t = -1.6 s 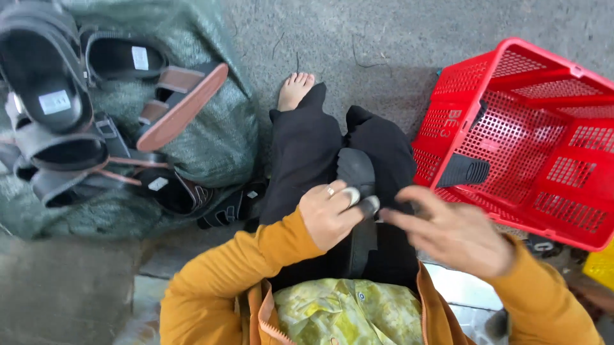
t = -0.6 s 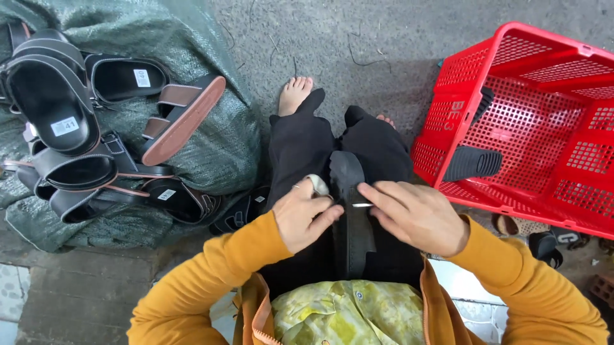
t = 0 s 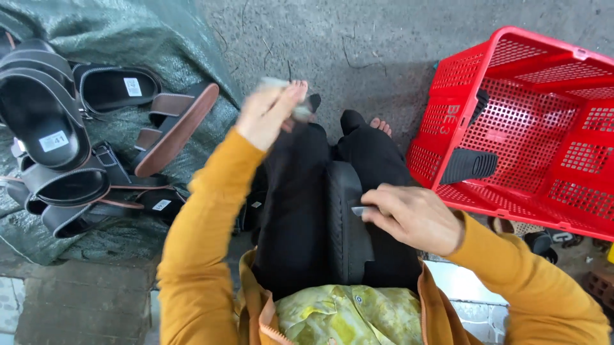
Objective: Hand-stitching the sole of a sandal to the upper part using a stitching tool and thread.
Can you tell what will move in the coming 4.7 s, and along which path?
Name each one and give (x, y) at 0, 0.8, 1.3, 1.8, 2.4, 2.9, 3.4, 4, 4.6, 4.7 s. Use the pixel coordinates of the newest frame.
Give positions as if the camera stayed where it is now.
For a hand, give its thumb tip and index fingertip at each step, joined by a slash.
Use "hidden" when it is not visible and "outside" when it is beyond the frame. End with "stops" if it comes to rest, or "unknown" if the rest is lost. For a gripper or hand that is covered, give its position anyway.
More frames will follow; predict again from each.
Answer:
stitching awl: (365, 211) (356, 204) (350, 199) (377, 225) (367, 225) (366, 210) (362, 209) (356, 204) (345, 202) (344, 205)
left hand: (300, 87)/(306, 90) (347, 215)/(338, 183) (328, 205)/(327, 190) (350, 208)/(359, 204) (343, 227)/(334, 229) (325, 165)/(327, 182) (280, 127)/(270, 106) (346, 220)/(335, 183) (348, 223)/(329, 189) (348, 223)/(317, 192)
right hand: (369, 208)/(362, 203) (366, 214)/(350, 197) (367, 210)/(352, 196) (406, 233)/(376, 216) (375, 218)/(360, 195) (357, 196)/(345, 185) (383, 213)/(358, 200) (381, 220)/(359, 205) (365, 214)/(347, 200) (362, 212)/(349, 201)

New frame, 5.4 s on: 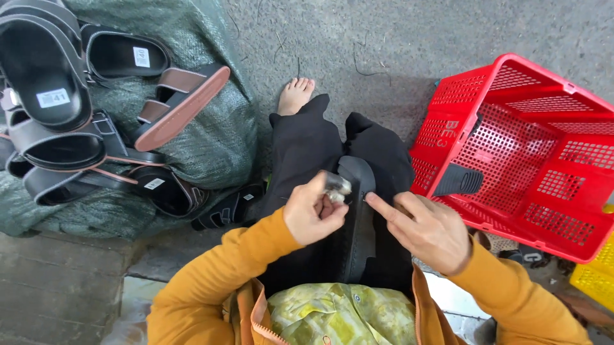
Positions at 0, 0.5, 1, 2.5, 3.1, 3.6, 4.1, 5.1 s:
black sandal: (353, 220) (357, 224) (357, 233) (373, 236) (373, 236) (370, 245) (367, 243) (365, 253)
stitching awl: (367, 208) (374, 216) (376, 207) (467, 217) (433, 222) (403, 227) (395, 221) (414, 222)
red-handled thread snips: hidden hidden hidden hidden (430, 248) (408, 227) (399, 220) hidden
left hand: (345, 208)/(344, 188) (352, 221)/(342, 205) (353, 223)/(337, 199) (297, 170)/(281, 145) (381, 214)/(369, 208) (370, 206)/(356, 201) (375, 205)/(361, 202) (352, 216)/(339, 212)
right hand: (392, 214)/(369, 198) (372, 228)/(369, 220) (380, 200)/(377, 191) (456, 225)/(452, 220) (426, 255)/(427, 248) (386, 223)/(395, 206) (382, 212)/(387, 201) (393, 204)/(388, 211)

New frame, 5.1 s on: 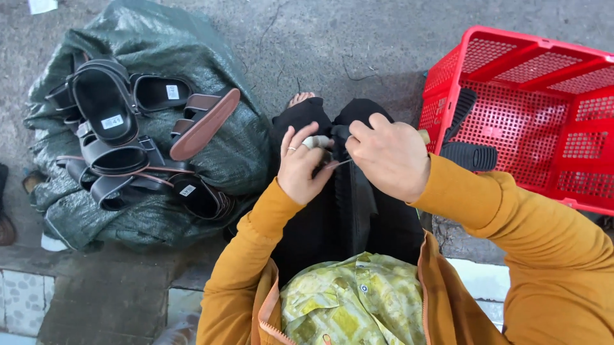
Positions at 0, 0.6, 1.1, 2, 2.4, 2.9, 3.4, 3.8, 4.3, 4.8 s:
black sandal: (353, 192) (353, 193) (346, 190) (369, 198) (321, 191) (315, 220) (388, 160) (539, 139) (538, 144) (538, 144)
stitching awl: (384, 149) (382, 150) (379, 162) hidden hidden hidden (468, 208) (445, 208) (426, 208) (413, 200)
red-handled thread snips: hidden hidden (376, 155) (421, 218) (382, 266) (393, 256) (449, 205) (432, 204) (418, 204) (407, 198)
left hand: (338, 163)/(326, 162) (317, 182)/(309, 172) (262, 182)/(243, 162) (342, 239)/(334, 203) (340, 239)/(331, 197) (356, 248)/(352, 215) (338, 238)/(325, 202) (324, 203)/(313, 178) (310, 187)/(301, 175) (317, 187)/(308, 175)
right hand: (363, 137)/(361, 144) (356, 139)/(363, 150) (370, 174)/(367, 138) (404, 214)/(406, 202) (371, 273)/(375, 244) (387, 257)/(384, 238) (426, 205)/(431, 203) (532, 169)/(509, 174) (425, 213)/(429, 210) (422, 205)/(419, 205)

